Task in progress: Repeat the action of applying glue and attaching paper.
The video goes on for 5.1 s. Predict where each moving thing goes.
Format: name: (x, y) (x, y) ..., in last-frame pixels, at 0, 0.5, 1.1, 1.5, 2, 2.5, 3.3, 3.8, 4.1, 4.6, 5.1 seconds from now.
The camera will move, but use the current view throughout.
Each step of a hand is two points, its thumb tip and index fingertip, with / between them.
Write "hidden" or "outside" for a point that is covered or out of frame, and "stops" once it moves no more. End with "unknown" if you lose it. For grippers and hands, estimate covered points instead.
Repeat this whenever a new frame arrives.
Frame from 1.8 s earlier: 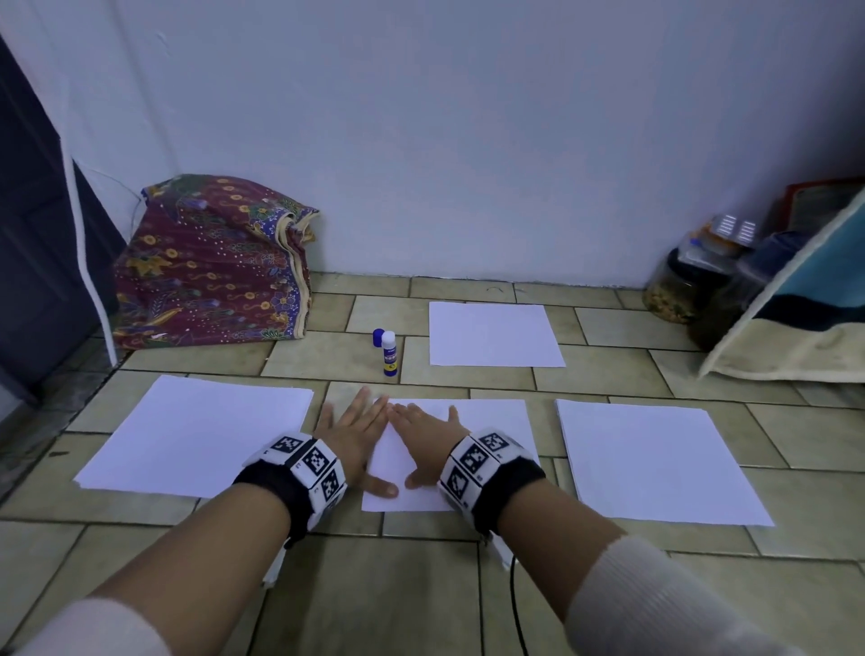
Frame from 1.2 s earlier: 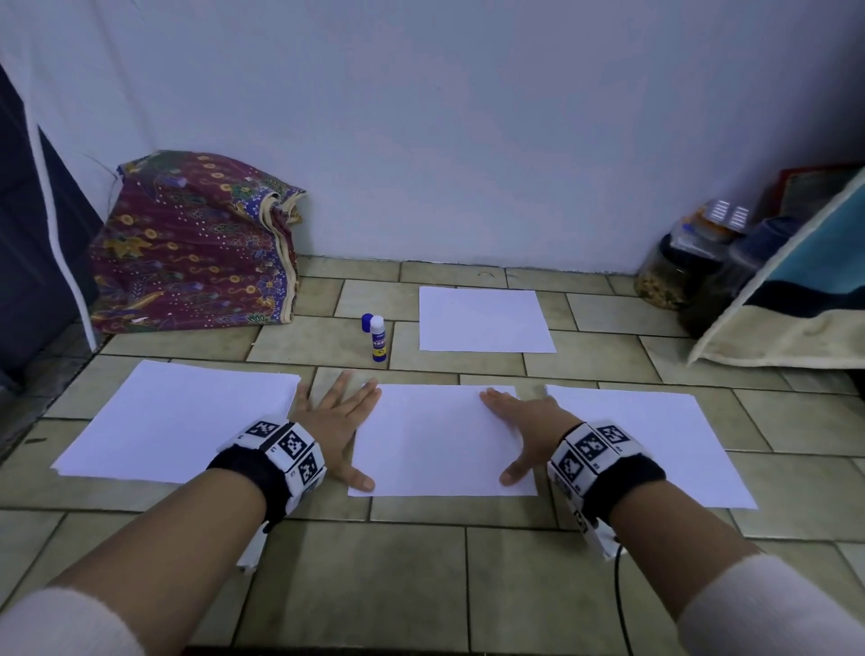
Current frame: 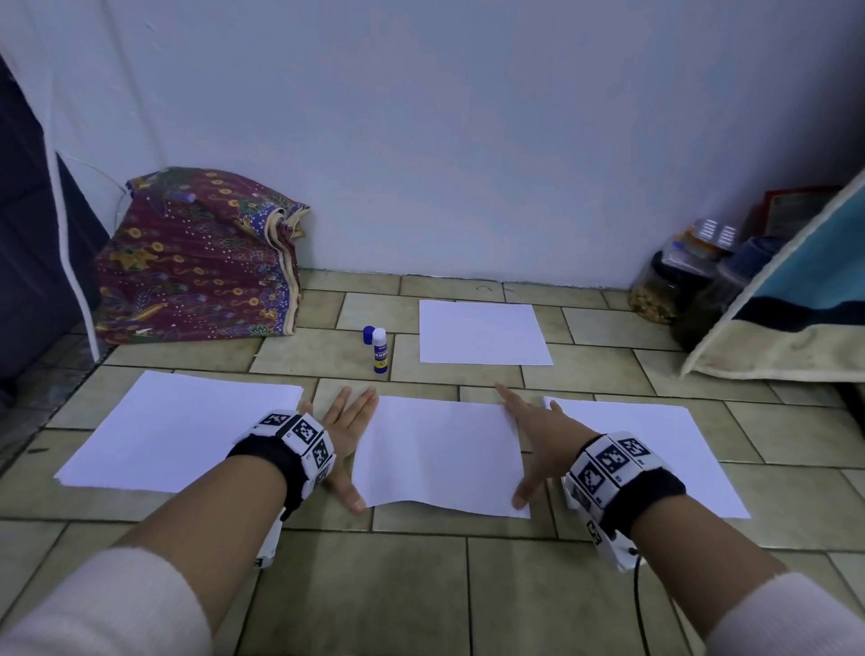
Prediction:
white paper sheet: (439, 450) (439, 450) (441, 449) (463, 418) (503, 309) (483, 322) (478, 330) stops
left hand: (359, 515)/(371, 398) (351, 518)/(372, 399) (354, 522)/(371, 398) (355, 520)/(374, 399) (391, 494)/(376, 398) (384, 502)/(377, 399) (385, 499)/(377, 400) (382, 500)/(379, 398) (380, 500)/(378, 399) (385, 504)/(376, 399) (383, 493)/(373, 397)
right hand: (516, 501)/(501, 380) (512, 509)/(498, 386) (502, 491)/(486, 459) (527, 448)/(503, 386) (544, 341)/(543, 294) (531, 342)/(520, 305) (523, 354)/(516, 317) (523, 353)/(509, 320) (523, 357)/(509, 328) (523, 328)/(532, 313) (541, 547)/(566, 424)

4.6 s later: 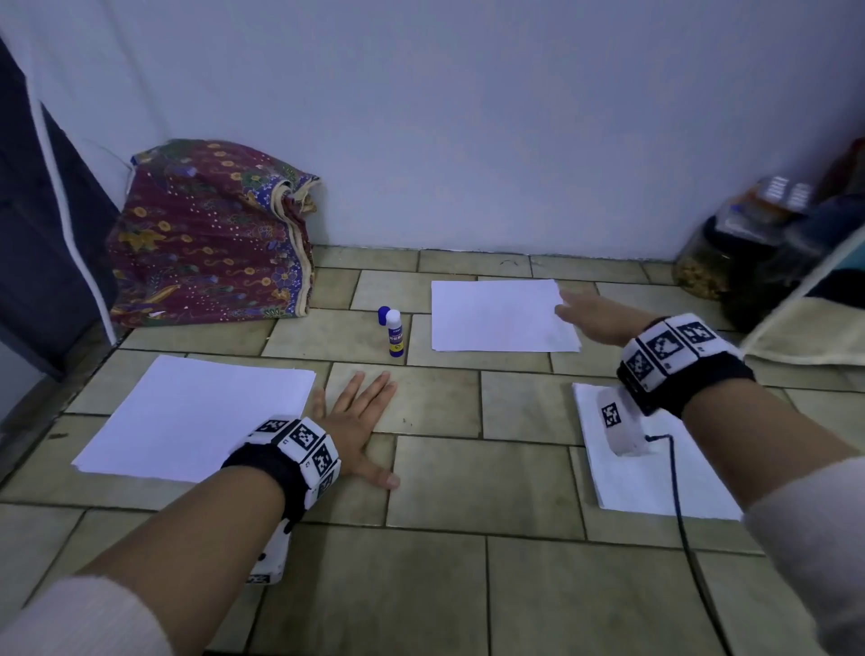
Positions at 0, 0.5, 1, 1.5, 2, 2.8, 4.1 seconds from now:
white paper sheet: (197, 415) (197, 415) (197, 415) (198, 418) (290, 357) (418, 442) (430, 435)
blue glue stick: (395, 334) (395, 334) (395, 334) (395, 334) (395, 334) (395, 334) (515, 352)
left hand: (400, 497)/(392, 384) (400, 484)/(389, 383) (347, 435)/(319, 353) (256, 448)/(217, 393) (286, 377)/(275, 373) (432, 480)/(441, 423) (452, 469)/(445, 393)
right hand: (552, 308)/(562, 290) (568, 548)/(599, 415) (568, 556)/(598, 417) (570, 556)/(598, 418) (569, 554)/(597, 417) (552, 470)/(595, 404) (502, 359)/(506, 341)

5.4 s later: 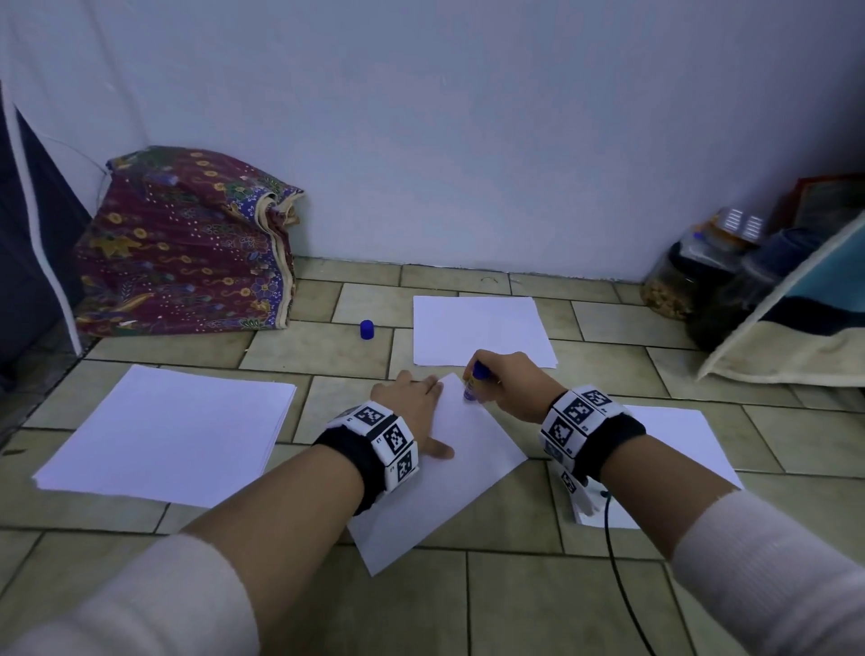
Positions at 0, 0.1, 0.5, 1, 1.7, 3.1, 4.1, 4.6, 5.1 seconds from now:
white paper sheet: (416, 467) (416, 466) (418, 466) (424, 476) (441, 474) (422, 461) stops
blue glue stick: (476, 381) (486, 394) (527, 431) (545, 379) (447, 365) (573, 436) (480, 375) (493, 407) (537, 465)
left hand: (454, 450)/(439, 382) (454, 451)/(439, 383) (454, 450)/(439, 381) (454, 447)/(470, 411) (444, 467)/(427, 387) (438, 461)/(476, 438) (448, 474)/(445, 409) (449, 475)/(446, 408) (448, 475)/(470, 403)
right hand: (477, 387)/(470, 378) (491, 399)/(480, 390) (529, 440)/(518, 431) (539, 381)/(538, 372) (447, 365)/(444, 358) (567, 436)/(566, 430) (476, 376)/(475, 370) (492, 407)/(486, 398) (534, 464)/(526, 458)

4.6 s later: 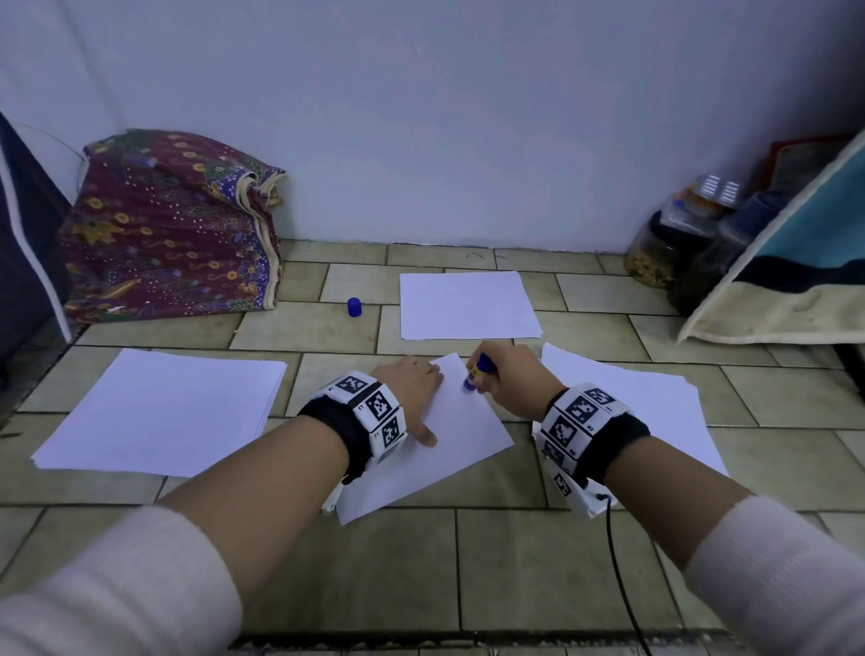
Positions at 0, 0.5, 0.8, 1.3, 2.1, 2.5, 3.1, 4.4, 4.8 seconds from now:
white paper sheet: (412, 433) (411, 431) (395, 451) (417, 442) (418, 442) (415, 442) (433, 420) stops
blue glue stick: (478, 373) (520, 424) (529, 376) (461, 345) (455, 389) (498, 449) (499, 331) (362, 322) (362, 322)
left hand: (438, 441)/(434, 379) (437, 441)/(457, 373) (434, 432)/(416, 370) (427, 438)/(407, 375) (427, 438)/(404, 369) (425, 429)/(405, 368) (386, 431)/(368, 384) (373, 460)/(367, 375) (374, 462)/(365, 375)
right hand: (478, 375)/(471, 367) (518, 425)/(511, 420) (527, 375)/(528, 376) (456, 343)/(457, 339) (459, 391)/(447, 385) (495, 452)/(486, 442) (501, 320)/(481, 327) (396, 325)/(409, 309) (536, 414)/(584, 385)

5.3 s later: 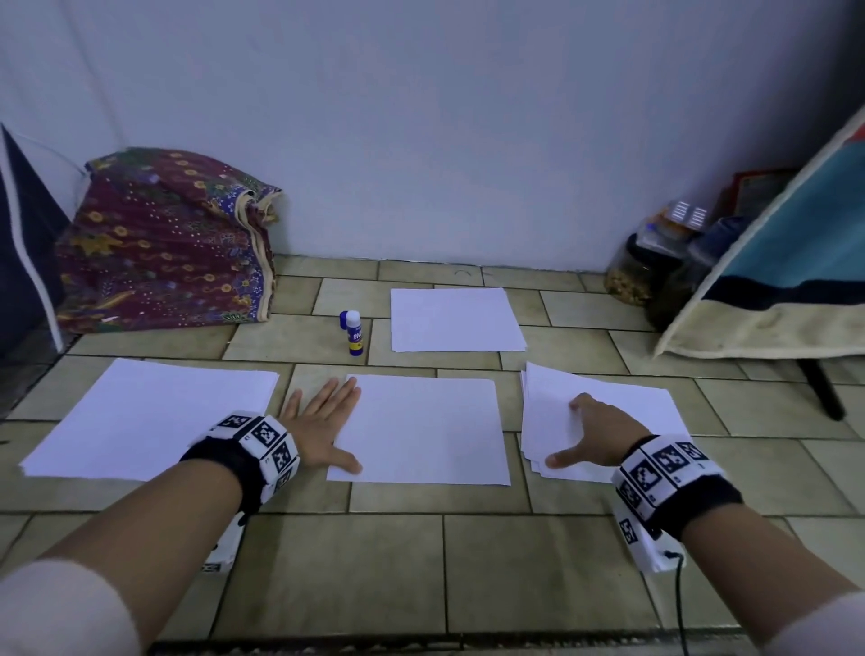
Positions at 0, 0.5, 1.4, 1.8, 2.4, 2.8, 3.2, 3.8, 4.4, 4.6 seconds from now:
white paper sheet: (608, 425) (608, 410) (435, 417) (437, 413) (429, 419) stops
right hand: (543, 460)/(572, 407) (580, 398)/(592, 409) (381, 401)/(396, 398) (390, 433)/(423, 398) (374, 419)/(417, 401) (374, 423)/(417, 402) (372, 426)/(418, 404) (373, 423)/(411, 412) stops

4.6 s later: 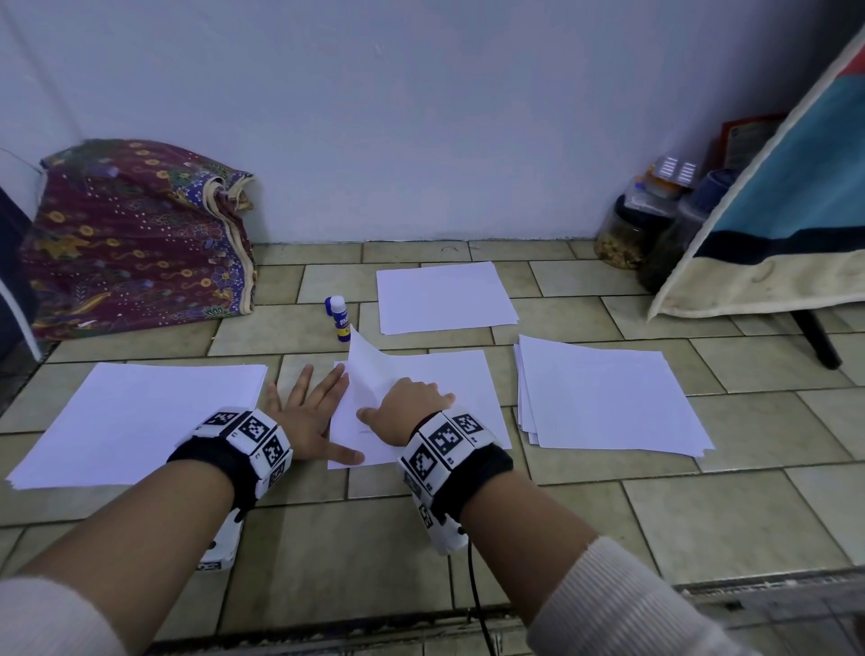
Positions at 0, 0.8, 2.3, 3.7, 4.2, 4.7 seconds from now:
white paper sheet: (422, 402) (423, 403) (416, 404) (416, 405) (416, 405) (393, 433)
left hand: (362, 458)/(343, 374) (366, 461)/(343, 375) (332, 425)/(326, 364) (357, 463)/(334, 372) (360, 462)/(336, 370) (388, 436)/(395, 380)
right hand: (364, 410)/(404, 394) (364, 410)/(406, 389) (367, 434)/(393, 397) (382, 439)/(373, 357) (432, 424)/(468, 348) (419, 410)/(417, 378)

